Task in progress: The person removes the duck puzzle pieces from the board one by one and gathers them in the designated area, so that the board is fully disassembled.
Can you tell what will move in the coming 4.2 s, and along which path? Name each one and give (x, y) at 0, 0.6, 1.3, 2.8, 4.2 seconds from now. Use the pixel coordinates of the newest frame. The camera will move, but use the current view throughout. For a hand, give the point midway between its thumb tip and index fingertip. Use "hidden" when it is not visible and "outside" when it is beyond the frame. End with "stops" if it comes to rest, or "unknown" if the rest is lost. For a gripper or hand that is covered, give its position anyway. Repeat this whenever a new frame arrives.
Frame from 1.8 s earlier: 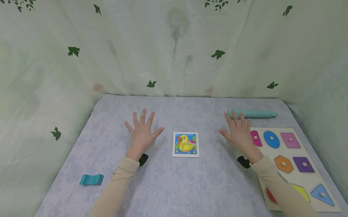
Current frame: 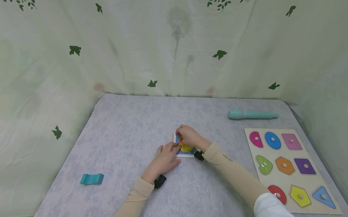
blue puzzle piece with orange duck beak: (179, 137) (179, 138) (180, 137) (197, 132) hidden
right hand: (174, 138) (174, 138) (174, 138) (191, 130) (182, 138)

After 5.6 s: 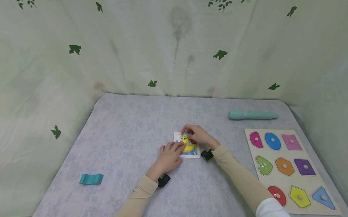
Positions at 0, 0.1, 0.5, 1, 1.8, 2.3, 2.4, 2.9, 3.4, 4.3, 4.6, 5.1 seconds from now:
puzzle piece with yellow duck head: (186, 138) (186, 137) (199, 131) (214, 135) stops
blue and green corner puzzle piece: (194, 138) (194, 138) (194, 138) (194, 138) (194, 138) (194, 138) (194, 138) (192, 137) (207, 133) (222, 137) stops
right hand: (180, 135) (180, 134) (194, 129) (209, 133) (195, 135) (188, 141) (188, 141) (188, 137) (203, 131) (220, 134) (212, 134) (191, 143)

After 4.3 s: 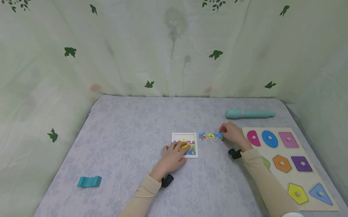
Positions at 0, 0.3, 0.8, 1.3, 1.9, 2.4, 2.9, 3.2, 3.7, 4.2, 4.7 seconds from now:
pink and yellow duck tail puzzle piece: (192, 144) (192, 144) (192, 144) (191, 143) (200, 140) (220, 143) (222, 145) stops
left hand: (183, 152) (182, 153) (181, 155) (182, 155) (182, 155) (182, 155) (182, 155) (182, 155) (181, 155) (178, 156) (178, 156)
right hand: (218, 133) (210, 134) (189, 143) (186, 143) (194, 138) (215, 141) (216, 143) (216, 143) (199, 141) (183, 143) (180, 142)

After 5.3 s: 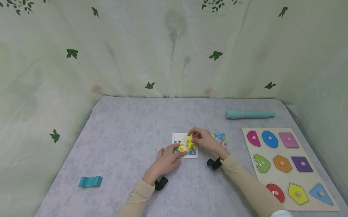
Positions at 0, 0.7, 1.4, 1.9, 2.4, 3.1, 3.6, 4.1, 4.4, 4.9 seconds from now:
yellow duck body puzzle piece: (190, 142) (214, 144) stops
blue and yellow duck chest puzzle piece: (177, 143) (177, 143) (177, 143) (177, 143) (178, 144) (177, 143) (187, 137) (203, 144) stops
left hand: (178, 156) (179, 156) (178, 156) (176, 156) (172, 157) stops
right hand: (185, 138) (209, 140) (208, 141) (194, 141) (176, 144) (173, 142) (182, 134) (197, 141) stops

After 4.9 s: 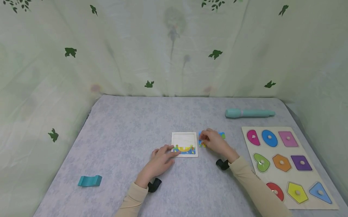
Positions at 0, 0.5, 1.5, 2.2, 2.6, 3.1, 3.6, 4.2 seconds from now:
blue corner puzzle piece with yellow tip: (191, 151) (192, 150) (191, 150) (221, 152) (225, 154) stops
left hand: (172, 156) (179, 157) (180, 157) (180, 157) (180, 157) (180, 157) (173, 157) (172, 157)
right hand: (196, 141) (186, 147) (186, 148) (215, 149) (219, 151) (220, 151) (198, 150) (182, 150)

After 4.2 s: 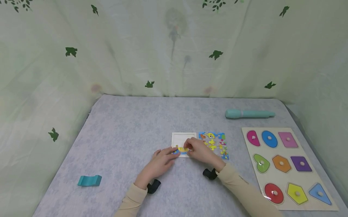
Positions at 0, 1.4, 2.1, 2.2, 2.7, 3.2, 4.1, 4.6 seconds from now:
yellow and blue duck belly puzzle piece: (184, 151) (214, 154) stops
blue corner puzzle piece with green patch: (177, 151) (177, 151) (177, 151) (177, 151) (177, 151) (177, 150) (200, 149) (203, 153)
right hand: (182, 151) (208, 151) (207, 152) (207, 151) (179, 149) (174, 148) (195, 145) (198, 150)

